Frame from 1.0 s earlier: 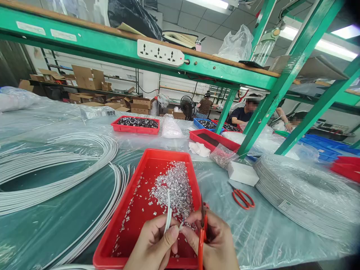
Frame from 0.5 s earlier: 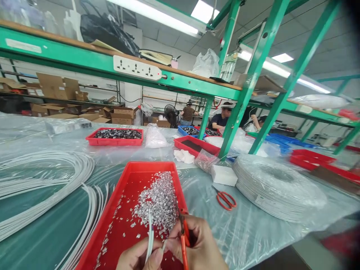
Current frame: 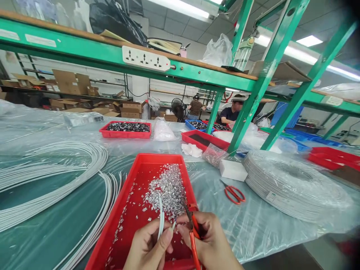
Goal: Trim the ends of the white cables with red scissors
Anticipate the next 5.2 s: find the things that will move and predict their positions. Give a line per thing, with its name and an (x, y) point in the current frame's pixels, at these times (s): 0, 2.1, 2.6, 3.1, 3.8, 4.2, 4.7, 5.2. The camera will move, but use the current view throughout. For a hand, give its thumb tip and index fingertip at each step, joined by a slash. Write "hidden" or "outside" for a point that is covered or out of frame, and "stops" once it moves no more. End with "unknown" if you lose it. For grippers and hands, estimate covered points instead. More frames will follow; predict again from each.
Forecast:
red-handled scissors: (191, 227) hidden (194, 194) (203, 205) (211, 252) (205, 253) (198, 256) (205, 236)
bundle of white cables: (161, 224) hidden hidden (180, 226) (170, 231) (167, 238) (161, 238) (158, 245)

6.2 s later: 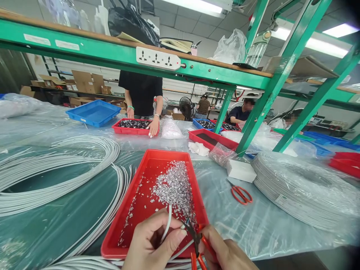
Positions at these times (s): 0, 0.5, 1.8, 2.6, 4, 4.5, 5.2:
red-handled scissors: (206, 233) (196, 244) (215, 226) (215, 217) (207, 222) (206, 228) (199, 230)
bundle of white cables: (167, 226) (168, 225) (166, 224) (172, 229) (172, 223) (168, 217) (168, 215)
left hand: (185, 229)/(181, 235) (184, 227)/(181, 233) (182, 223)/(181, 230) (184, 231)/(188, 242) (188, 227)/(184, 243) (179, 218)/(181, 234) (183, 218)/(179, 233)

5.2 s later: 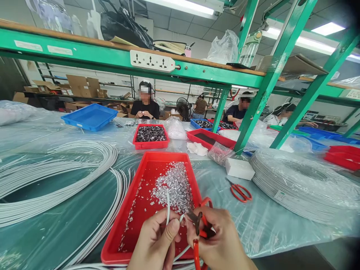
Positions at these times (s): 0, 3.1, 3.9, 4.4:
red-handled scissors: (200, 231) hidden (215, 222) (218, 228)
bundle of white cables: (168, 218) hidden (185, 233) (186, 247)

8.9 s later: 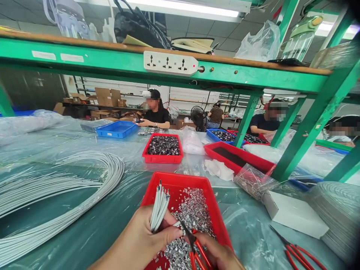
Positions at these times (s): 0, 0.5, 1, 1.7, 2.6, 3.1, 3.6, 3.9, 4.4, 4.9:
red-handled scissors: hidden hidden hidden (190, 211) (193, 211) (202, 213) (197, 211) (202, 210) (193, 216) (198, 216)
bundle of white cables: (159, 211) (158, 210) (157, 209) (153, 213) (155, 212) (156, 213) (156, 213) (154, 212) (152, 214) (151, 209)
left hand: (182, 228)/(180, 236) (180, 227)/(174, 235) (179, 222)/(177, 240) (181, 230)/(171, 239) (178, 226)/(174, 246) (183, 232)/(175, 241) (181, 235)/(171, 244) (176, 224)/(176, 236) (181, 231)/(170, 240) (169, 208)/(174, 223)

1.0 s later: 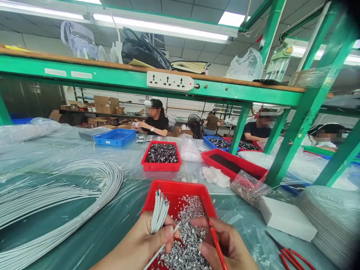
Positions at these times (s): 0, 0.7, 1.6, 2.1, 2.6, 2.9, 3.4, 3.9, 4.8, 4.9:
red-handled scissors: hidden (189, 216) (192, 215) (201, 217) (196, 215) (200, 214) (193, 220) (197, 221) (186, 233) (186, 234)
bundle of white cables: (159, 214) (155, 219) (158, 218) (158, 218) (158, 218) (156, 217) (155, 219) (154, 215) (144, 216) (144, 216)
left hand: (180, 225)/(178, 244) (182, 234)/(173, 244) (179, 228)/(175, 249) (184, 234)/(176, 245) (182, 237)/(173, 248) (178, 228)/(177, 240) (182, 233)/(172, 245) (171, 212)/(175, 229) (174, 221)/(164, 227) (172, 220)/(164, 227)

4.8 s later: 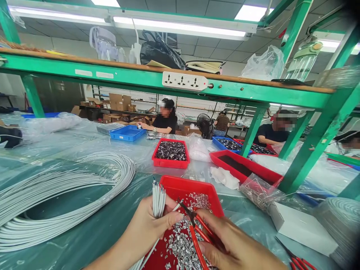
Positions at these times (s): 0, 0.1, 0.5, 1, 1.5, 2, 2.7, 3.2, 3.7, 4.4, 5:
red-handled scissors: (195, 225) (195, 226) (225, 221) (228, 242) (217, 234) (221, 237) (212, 207) (199, 224) (199, 233) (207, 219) (215, 219)
bundle of white cables: (159, 204) (158, 204) (161, 210) (175, 229) (169, 216) (172, 218) (165, 204) (156, 207) (154, 209) (160, 212) (164, 214)
left hand: (185, 211)/(175, 216) (185, 210)/(176, 217) (184, 213)/(184, 228) (202, 240)/(195, 264) (192, 226)/(188, 250) (194, 229)/(193, 256) (181, 203)/(185, 215) (183, 209)/(181, 220) (180, 213)/(176, 230) (189, 221)/(185, 230) (194, 224)/(185, 234)
right hand: (204, 244)/(195, 213) (205, 243)/(194, 213) (208, 230)/(196, 210) (197, 266)/(205, 261) (186, 242)/(198, 232) (192, 246)/(192, 242) (210, 232)/(203, 197) (206, 259)/(192, 217) (209, 252)/(194, 227) (184, 232)/(190, 220) (185, 230)/(195, 224)

